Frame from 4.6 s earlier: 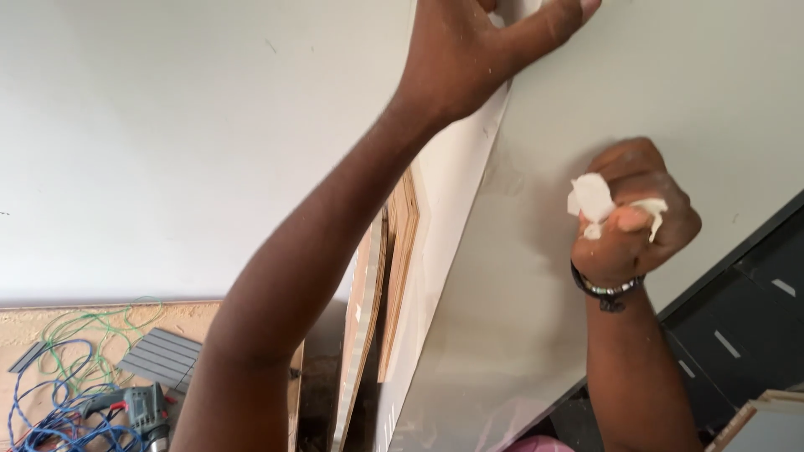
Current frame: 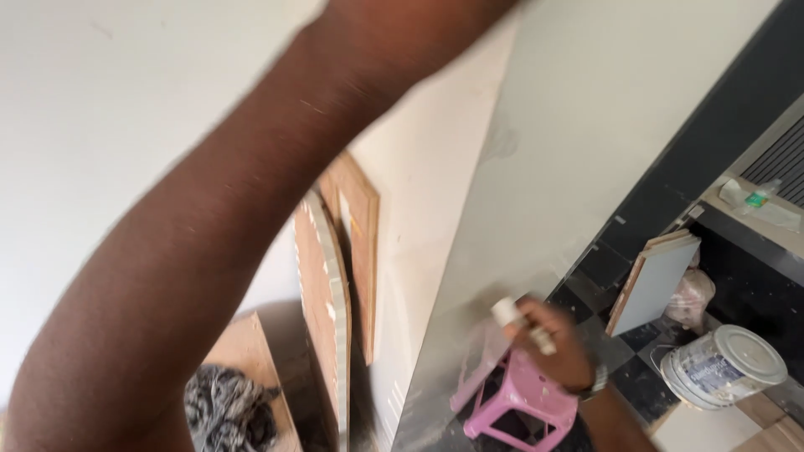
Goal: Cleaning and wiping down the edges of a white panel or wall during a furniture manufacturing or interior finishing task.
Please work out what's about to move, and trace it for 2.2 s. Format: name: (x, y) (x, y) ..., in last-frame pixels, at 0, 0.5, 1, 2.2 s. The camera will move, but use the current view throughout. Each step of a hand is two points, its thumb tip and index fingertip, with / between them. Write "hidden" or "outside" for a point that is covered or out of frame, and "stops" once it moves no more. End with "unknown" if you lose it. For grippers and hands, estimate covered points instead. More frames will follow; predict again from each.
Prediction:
crumpled wad of masking tape: (521, 324) (575, 145) outside outside

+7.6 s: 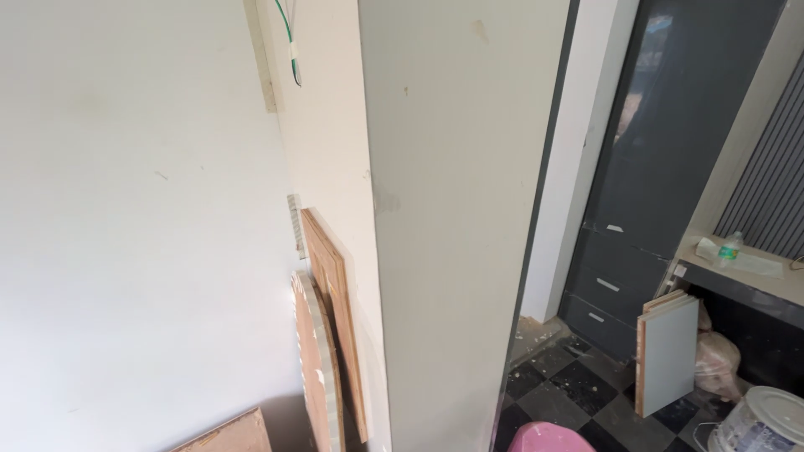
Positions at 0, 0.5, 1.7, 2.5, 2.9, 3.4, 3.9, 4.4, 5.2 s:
crumpled wad of masking tape: hidden outside hidden hidden (446, 347) outside outside outside (488, 380)
pink plastic stool: (550, 441) (550, 441) (529, 386) outside outside outside stops

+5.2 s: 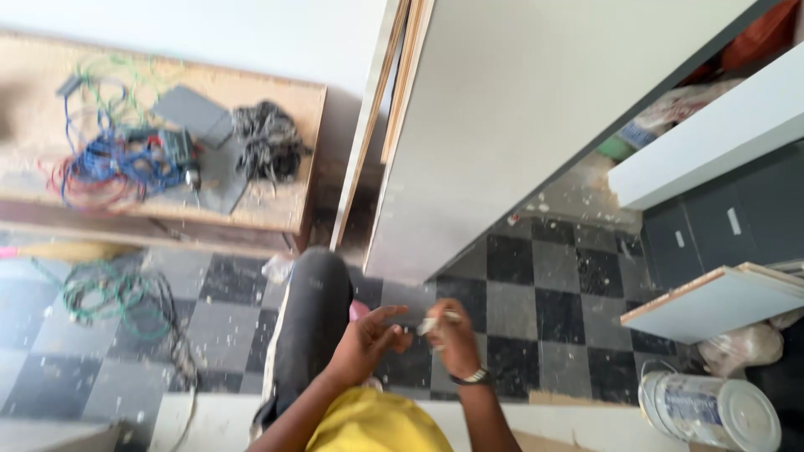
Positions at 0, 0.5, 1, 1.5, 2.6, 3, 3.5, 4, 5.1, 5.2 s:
crumpled wad of masking tape: (436, 324) outside outside hidden hidden hidden hidden hidden hidden hidden
left hand: (395, 327)/(404, 314) outside outside unknown
right hand: (445, 313)/(440, 313) outside outside unknown

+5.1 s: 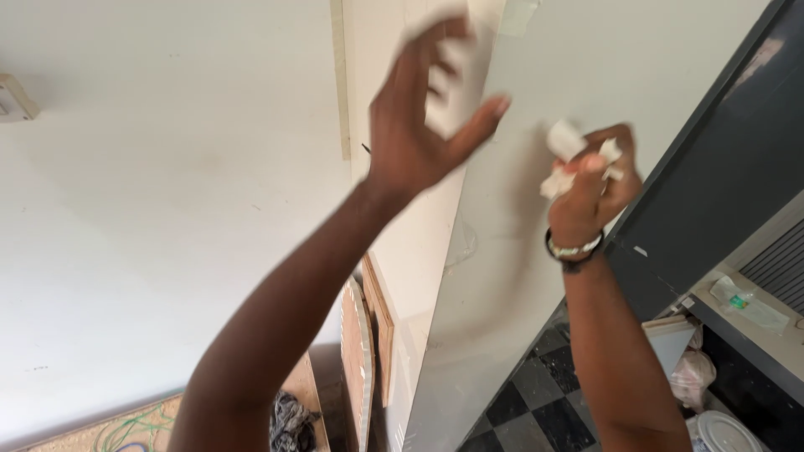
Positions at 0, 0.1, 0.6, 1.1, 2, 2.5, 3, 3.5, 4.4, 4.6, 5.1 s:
crumpled wad of masking tape: (578, 169) (580, 158) (586, 177) (579, 174) (606, 72) (602, 89) (598, 65) (579, 51) (463, 376) (451, 410) outside
left hand: (504, 100)/(457, 31) (509, 67)/outside (509, 58)/outside (455, 3)/(442, 13) (440, 33)/(429, 2) outside outside outside (321, 437)/(324, 429) outside outside
right hand: (592, 152)/(570, 161) (605, 148)/(582, 155) (614, 169)/(585, 179) (602, 162)/(578, 170) (629, 65)/(601, 73) (635, 85)/(603, 95) (632, 62)/(609, 68) (611, 46)/(577, 60) (430, 337)/(424, 336) (418, 426)/(408, 427) outside

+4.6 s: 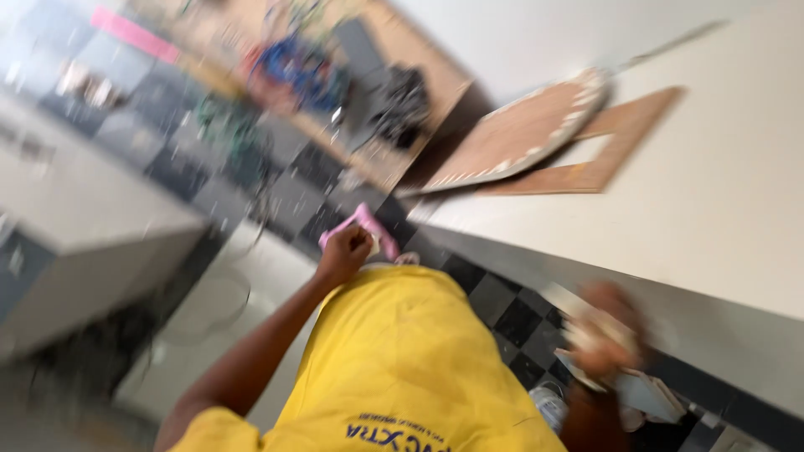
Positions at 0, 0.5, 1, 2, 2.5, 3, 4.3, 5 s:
crumpled wad of masking tape: (597, 333) (437, 255) (435, 297) (513, 416) (486, 393) (473, 378) hidden hidden
pink plastic stool: (364, 230) (364, 230) (364, 230) (364, 230) (364, 230) (364, 230) (383, 258) (405, 276)
left hand: (376, 246)/(377, 247) (439, 230)/(446, 236) (437, 269)/(446, 271) (508, 413)/(509, 401) (486, 384)/(480, 382) (462, 376)/(462, 368) (361, 267)/(363, 263) (473, 253)/(478, 239)
right hand: (559, 301)/(549, 288) (422, 271)/(429, 252) (421, 308)/(429, 288) (513, 415)/(518, 402) (479, 409)/(491, 378) (474, 370)/(471, 360) (393, 289)/(397, 287) (416, 274)/(421, 273)

